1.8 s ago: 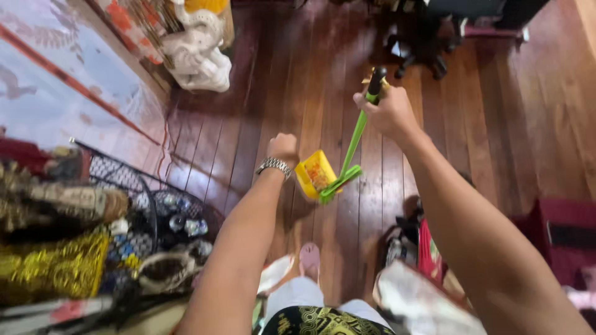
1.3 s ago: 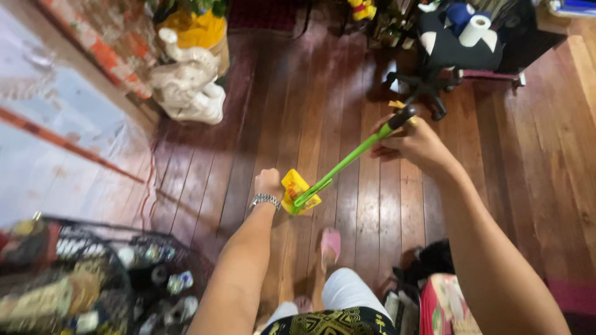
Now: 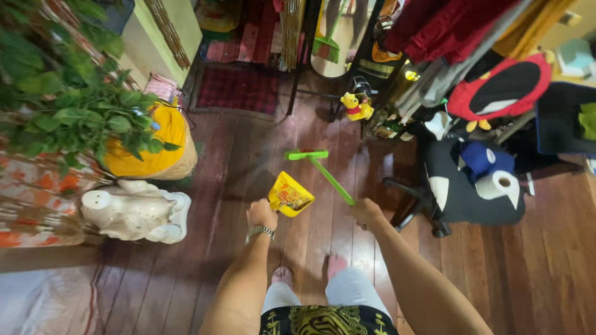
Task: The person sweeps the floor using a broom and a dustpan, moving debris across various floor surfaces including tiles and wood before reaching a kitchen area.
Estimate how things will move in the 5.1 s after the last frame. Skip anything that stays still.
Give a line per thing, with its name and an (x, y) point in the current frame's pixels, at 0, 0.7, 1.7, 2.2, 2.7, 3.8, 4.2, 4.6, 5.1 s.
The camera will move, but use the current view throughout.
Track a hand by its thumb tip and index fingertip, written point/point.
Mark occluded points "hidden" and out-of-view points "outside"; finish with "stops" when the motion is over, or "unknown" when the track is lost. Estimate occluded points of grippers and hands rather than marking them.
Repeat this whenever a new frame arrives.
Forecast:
green broom: (326, 174) (346, 117) (346, 181) (336, 190) (327, 184) (324, 245) (324, 204) (329, 302) (333, 294)
yellow long-handled dustpan: (289, 196) (307, 160) (315, 249) (318, 257) (320, 265) (307, 295) (314, 310) outside outside
left hand: (273, 209)/(268, 207) (306, 190)/(301, 188) (321, 286)/(318, 283) (324, 279)/(325, 281) (326, 297)/(326, 299) (315, 319)/(316, 320) outside outside outside
right hand: (350, 205)/(353, 217) (374, 135)/(376, 135) (376, 192)/(378, 190) (371, 180)/(374, 180) (371, 153)/(365, 157) (361, 225)/(359, 225) (353, 204)/(354, 202) (355, 277)/(357, 275) (361, 288)/(366, 287)

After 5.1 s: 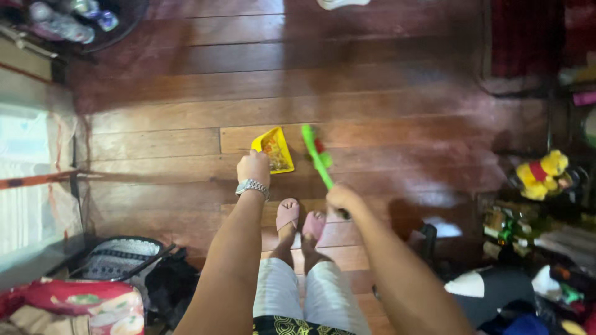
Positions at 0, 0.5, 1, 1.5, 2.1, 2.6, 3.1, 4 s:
green broom: (320, 167) (360, 166) (314, 166) (260, 166) (275, 156) (244, 164) (237, 161) (305, 173)
yellow long-handled dustpan: (272, 152) (250, 170) (207, 164) (193, 160) (182, 160) (168, 147) (164, 148) (83, 168)
left hand: (261, 159)/(261, 162) (222, 176)/(222, 178) (191, 167)/(192, 170) (181, 160)/(183, 163) (155, 152)/(157, 156) (142, 138)/(145, 142) (144, 141)/(147, 144) (43, 168)/(48, 172)
right hand: (335, 197)/(336, 203) (394, 196)/(400, 208) (319, 191)/(322, 190) (292, 199)/(294, 199) (316, 182)/(314, 186) (262, 187)/(263, 192) (258, 185)/(261, 190) (333, 195)/(336, 201)

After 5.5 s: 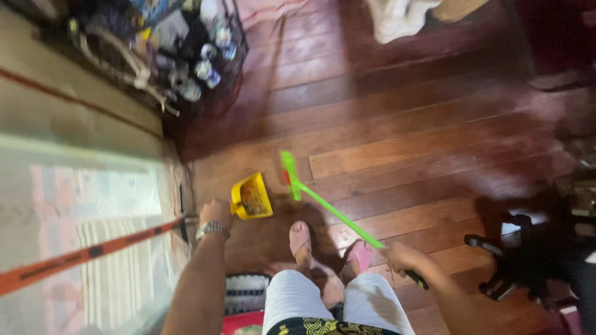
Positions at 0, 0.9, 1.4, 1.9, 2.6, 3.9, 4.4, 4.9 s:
green broom: (332, 210) (491, 290) outside outside outside outside outside outside
yellow long-handled dustpan: (250, 197) (481, 243) outside outside outside outside outside outside
left hand: (225, 209)/(224, 210) (432, 239)/(436, 227) outside/(509, 332) outside outside outside outside outside
right hand: (379, 250)/(382, 257) (460, 311)/(459, 310) outside outside outside outside outside outside

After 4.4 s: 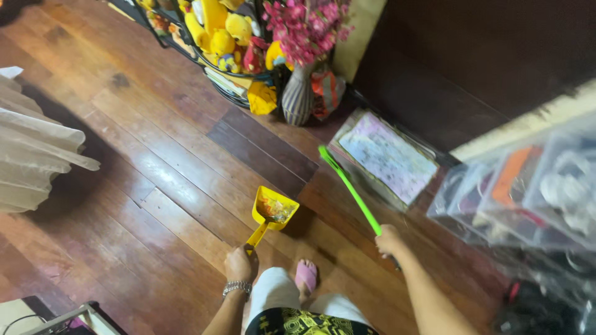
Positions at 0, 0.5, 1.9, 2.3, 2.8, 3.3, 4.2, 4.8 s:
green broom: (357, 197) (358, 130) (340, 118) (303, 109) (288, 132) (307, 165) (330, 149) (328, 179)
yellow long-handled dustpan: (274, 209) (303, 141) (313, 145) (305, 158) (288, 183) (277, 209) (302, 204) (315, 208)
left hand: (252, 250)/(252, 248) (290, 167)/(284, 160) (328, 171)/(317, 174) (316, 186)/(310, 186) (303, 215)/(295, 217) (295, 239)/(289, 244) (306, 234)/(302, 235) (309, 220)/(309, 220)
right hand: (377, 238)/(377, 239) (376, 153)/(378, 156) (356, 126)/(360, 129) (335, 109)/(334, 110) (313, 126)/(313, 127) (334, 156)/(333, 157) (360, 149)/(361, 150) (363, 175)/(361, 177)

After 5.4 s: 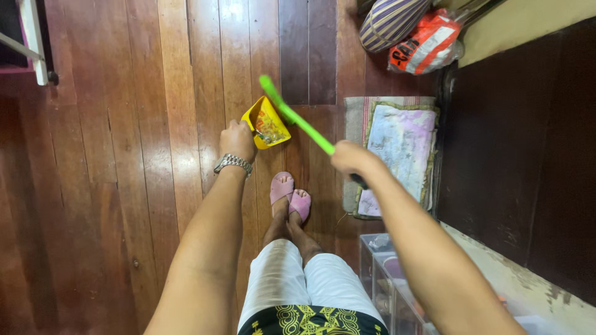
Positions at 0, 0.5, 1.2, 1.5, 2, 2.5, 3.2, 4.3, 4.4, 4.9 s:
green broom: (305, 127) (291, 131) (261, 117) (275, 117) (294, 119) (307, 142) (322, 173) (353, 284) (358, 301) outside
yellow long-handled dustpan: (265, 125) (257, 126) (237, 137) (237, 139) (235, 158) (241, 162) (247, 173) (268, 244) (274, 260) (301, 312)
left hand: (246, 136)/(245, 131) (236, 138)/(236, 133) (217, 156)/(212, 154) (221, 155)/(213, 151) (207, 179)/(203, 174) (199, 188)/(200, 183) (203, 197)/(203, 190) (231, 250)/(234, 242) (238, 262)/(241, 255) (275, 303)/(279, 298)
right hand: (340, 160)/(338, 164) (327, 162)/(327, 165) (310, 139)/(310, 140) (297, 154)/(298, 151) (316, 156)/(318, 156) (361, 174)/(351, 171) (361, 216)/(353, 213) outside/(365, 331) outside outside

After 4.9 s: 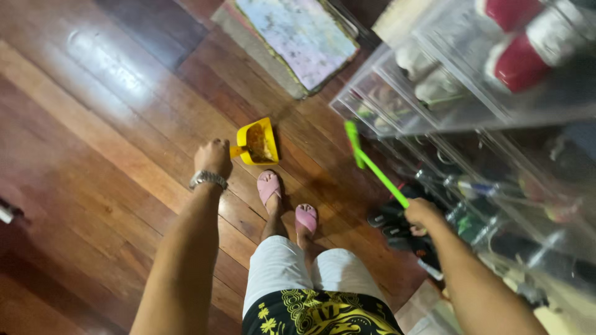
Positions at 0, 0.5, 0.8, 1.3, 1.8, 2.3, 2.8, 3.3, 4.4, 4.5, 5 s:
green broom: (376, 171) (357, 198) (335, 179) (344, 189) (358, 187) (344, 172) (326, 163) (317, 163) (180, 222) (152, 249) outside
yellow long-handled dustpan: (256, 142) (287, 117) (293, 113) (294, 109) (288, 106) (291, 103) (286, 106) (278, 113) (128, 250) (92, 280) outside
left hand: (223, 151)/(227, 147) (264, 101)/(264, 103) (275, 90)/(277, 92) (290, 95)/(281, 97) (281, 96)/(280, 97) (281, 95)/(278, 95) (273, 99)/(271, 98) (256, 105)/(255, 107) (148, 303)/(143, 297) (123, 329)/(113, 324) outside
right hand: (411, 211)/(404, 206) (363, 231)/(364, 232) (352, 222)/(353, 221) (352, 223)/(354, 222) (367, 217)/(365, 218) (357, 211)/(357, 210) (338, 212)/(339, 207) (334, 217)/(333, 205) (165, 239)/(171, 254) (135, 266)/(145, 285) outside

